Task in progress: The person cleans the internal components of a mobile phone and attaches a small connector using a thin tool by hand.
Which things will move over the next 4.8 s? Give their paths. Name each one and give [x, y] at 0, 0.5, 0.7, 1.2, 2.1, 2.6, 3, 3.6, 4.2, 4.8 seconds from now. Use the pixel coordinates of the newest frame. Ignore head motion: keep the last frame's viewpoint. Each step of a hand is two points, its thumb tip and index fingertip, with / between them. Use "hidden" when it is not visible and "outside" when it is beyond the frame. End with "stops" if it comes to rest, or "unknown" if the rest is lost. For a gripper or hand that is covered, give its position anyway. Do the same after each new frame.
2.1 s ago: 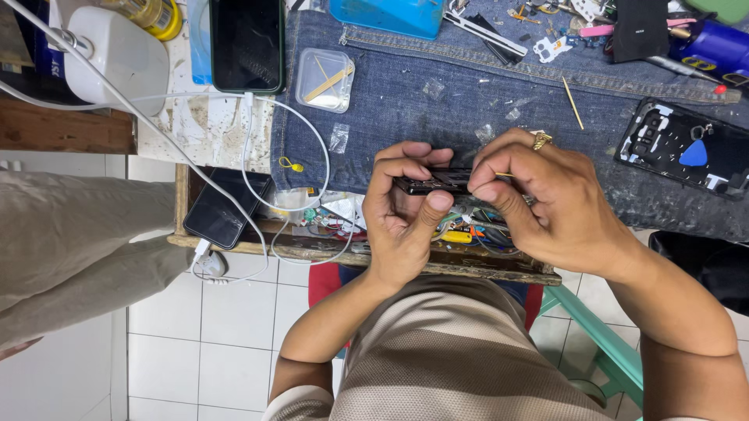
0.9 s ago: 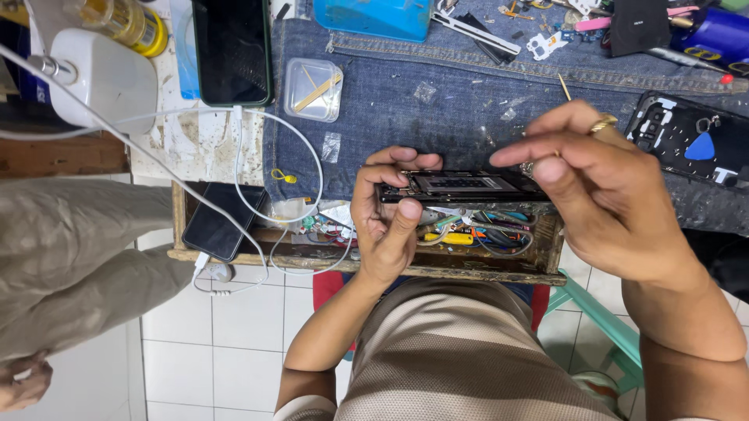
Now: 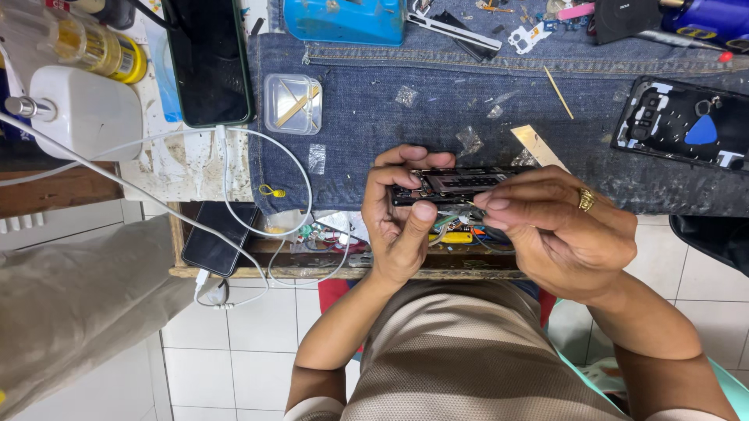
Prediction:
thin wooden toothpick: [477, 206] [468, 205] [465, 204] [464, 206] [462, 205] stops
right hand: [483, 206]/[497, 204] [479, 204]/[493, 205] [477, 208]/[491, 206] [474, 217]/[483, 211] [475, 209]/[490, 205] [474, 211]/[484, 207] [473, 213]/[486, 208] [471, 211]/[482, 208] [472, 216]/[481, 210] [468, 217]/[480, 209]

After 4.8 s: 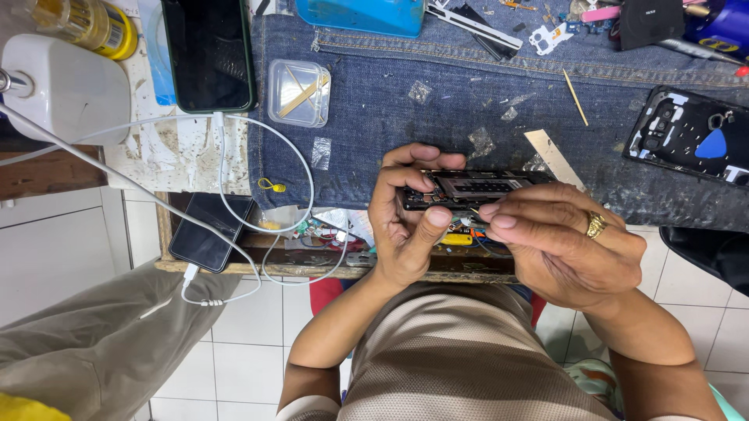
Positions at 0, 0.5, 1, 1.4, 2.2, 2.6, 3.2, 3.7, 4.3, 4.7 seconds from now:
black smartphone with its back removed: [477, 188] [476, 189] [478, 189] [476, 190] [476, 190] [476, 190] [476, 191] [470, 181] stops
thin wooden toothpick: [475, 212] [474, 212] [479, 212] [479, 213] [477, 213] [477, 212] [487, 215] [470, 267] [451, 218] hidden
yellow-handled tool: [455, 239] [455, 239] [455, 239] [455, 239] [455, 239] [455, 239] [455, 239] [455, 239] [423, 242] [422, 234]
left hand: [446, 210]/[429, 191] [443, 211]/[428, 188] [446, 210]/[431, 187] [445, 211]/[429, 188] [446, 213]/[429, 187] [444, 212]/[429, 191] [444, 211]/[427, 188] [416, 192]/[405, 175] [414, 188]/[402, 171] [421, 188]/[406, 176]
right hand: [485, 222]/[501, 216] [485, 220]/[501, 216] [490, 217]/[506, 211] [491, 218]/[508, 212] [487, 223]/[504, 217] [486, 224]/[504, 216] [501, 217]/[516, 214] [481, 275]/[471, 260] [447, 243]/[433, 231] [440, 239]/[424, 225]

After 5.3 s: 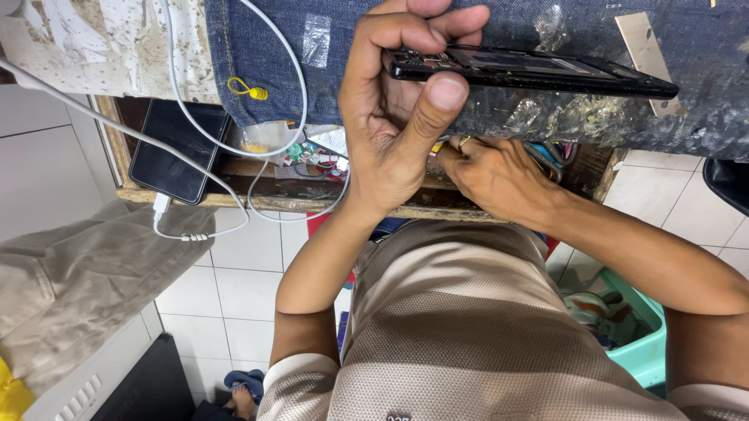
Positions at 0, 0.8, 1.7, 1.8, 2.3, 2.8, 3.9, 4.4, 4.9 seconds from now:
black smartphone with its back removed: [529, 71] [527, 75] [464, 59] [456, 60] [440, 67] stops
thin wooden toothpick: hidden [470, 196] [602, 153] [606, 151] [578, 201] [515, 139] hidden hidden hidden
metal utility knife blade: [648, 63] [648, 63] [648, 63] [648, 63] [648, 63] [648, 63] [622, 105] [548, 132] [540, 147]
yellow-handled tool: [437, 149] [489, 146] stops
left hand: [458, 84]/[436, 61] [457, 91]/[434, 60] [542, 19]/outside [521, 30]/outside [580, 205]/[586, 185] [517, 149]/[512, 143] [507, 170]/[526, 139] [497, 180]/[534, 132] [501, 185]/[531, 142]
right hand: [454, 171]/[446, 156] [492, 200]/[481, 189] [598, 176]/[615, 136] [603, 174]/[618, 135] [573, 202]/[592, 177] [629, 174]/[655, 152] [644, 123]/[660, 110] [573, 154]/[582, 132] [561, 159]/[572, 142]

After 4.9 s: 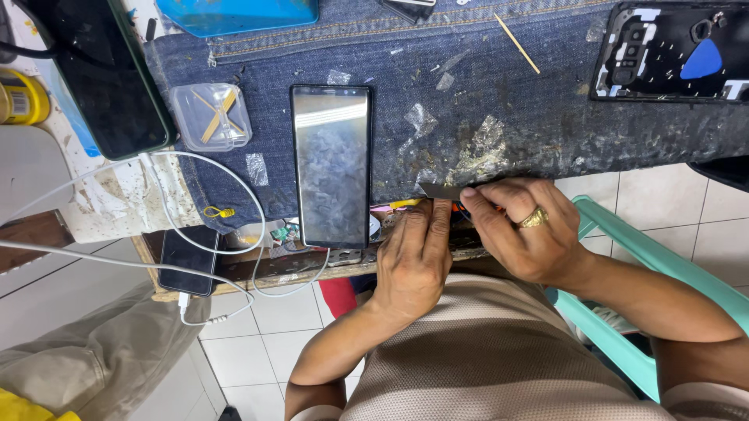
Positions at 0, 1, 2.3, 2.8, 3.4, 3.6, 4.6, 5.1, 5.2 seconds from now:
metal utility knife blade: [454, 193] [491, 183] [455, 193] [458, 191] [457, 187] [457, 196] [454, 190] stops
left hand: [437, 228]/[443, 192] [457, 211]/[464, 194] [451, 212]/[460, 210] stops
right hand: [472, 201]/[468, 190] [504, 188]/[508, 187] [471, 208]/[469, 186] [472, 210]/[470, 183] [475, 206]/[473, 183] [477, 209]/[473, 190] [472, 201]/[472, 188] stops

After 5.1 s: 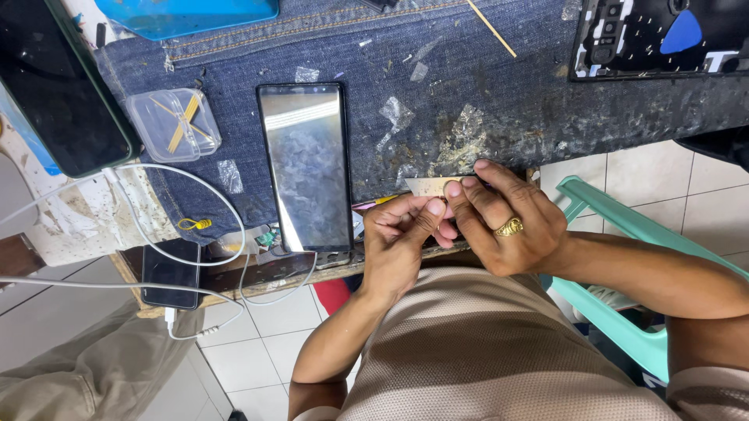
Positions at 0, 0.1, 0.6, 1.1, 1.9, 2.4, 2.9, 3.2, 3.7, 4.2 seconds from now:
metal utility knife blade: [438, 186] [439, 184] [435, 184] [438, 182] [437, 190] [435, 189] [455, 181] [442, 190] stops
right hand: [458, 196]/[457, 183] [456, 195]/[455, 180] [457, 199]/[453, 182] [457, 197]/[456, 183] [460, 189]/[452, 183] [458, 197]/[455, 185] [468, 188]/[471, 172] [463, 190]/[458, 185] stops

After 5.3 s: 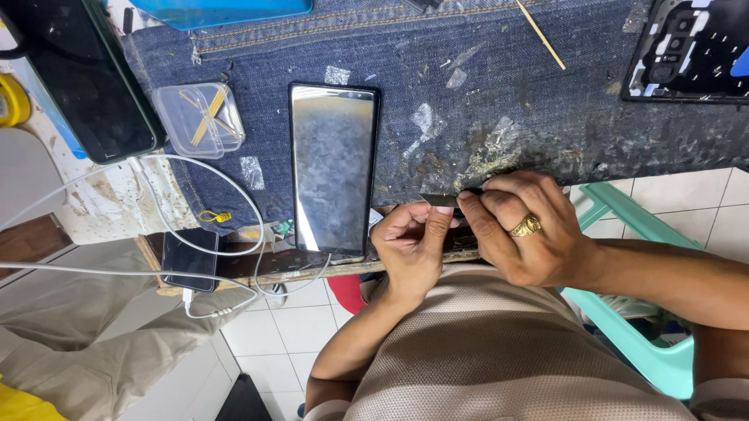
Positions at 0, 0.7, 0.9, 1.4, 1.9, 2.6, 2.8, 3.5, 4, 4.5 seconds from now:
right hand: [477, 214]/[467, 194] [469, 218]/[463, 192] [469, 216]/[463, 192] [467, 224]/[460, 195] [465, 223]/[457, 194] [462, 227]/[456, 198] [463, 221]/[457, 194] [467, 223]/[458, 197] [466, 228]/[454, 198] [481, 224]/[474, 198]

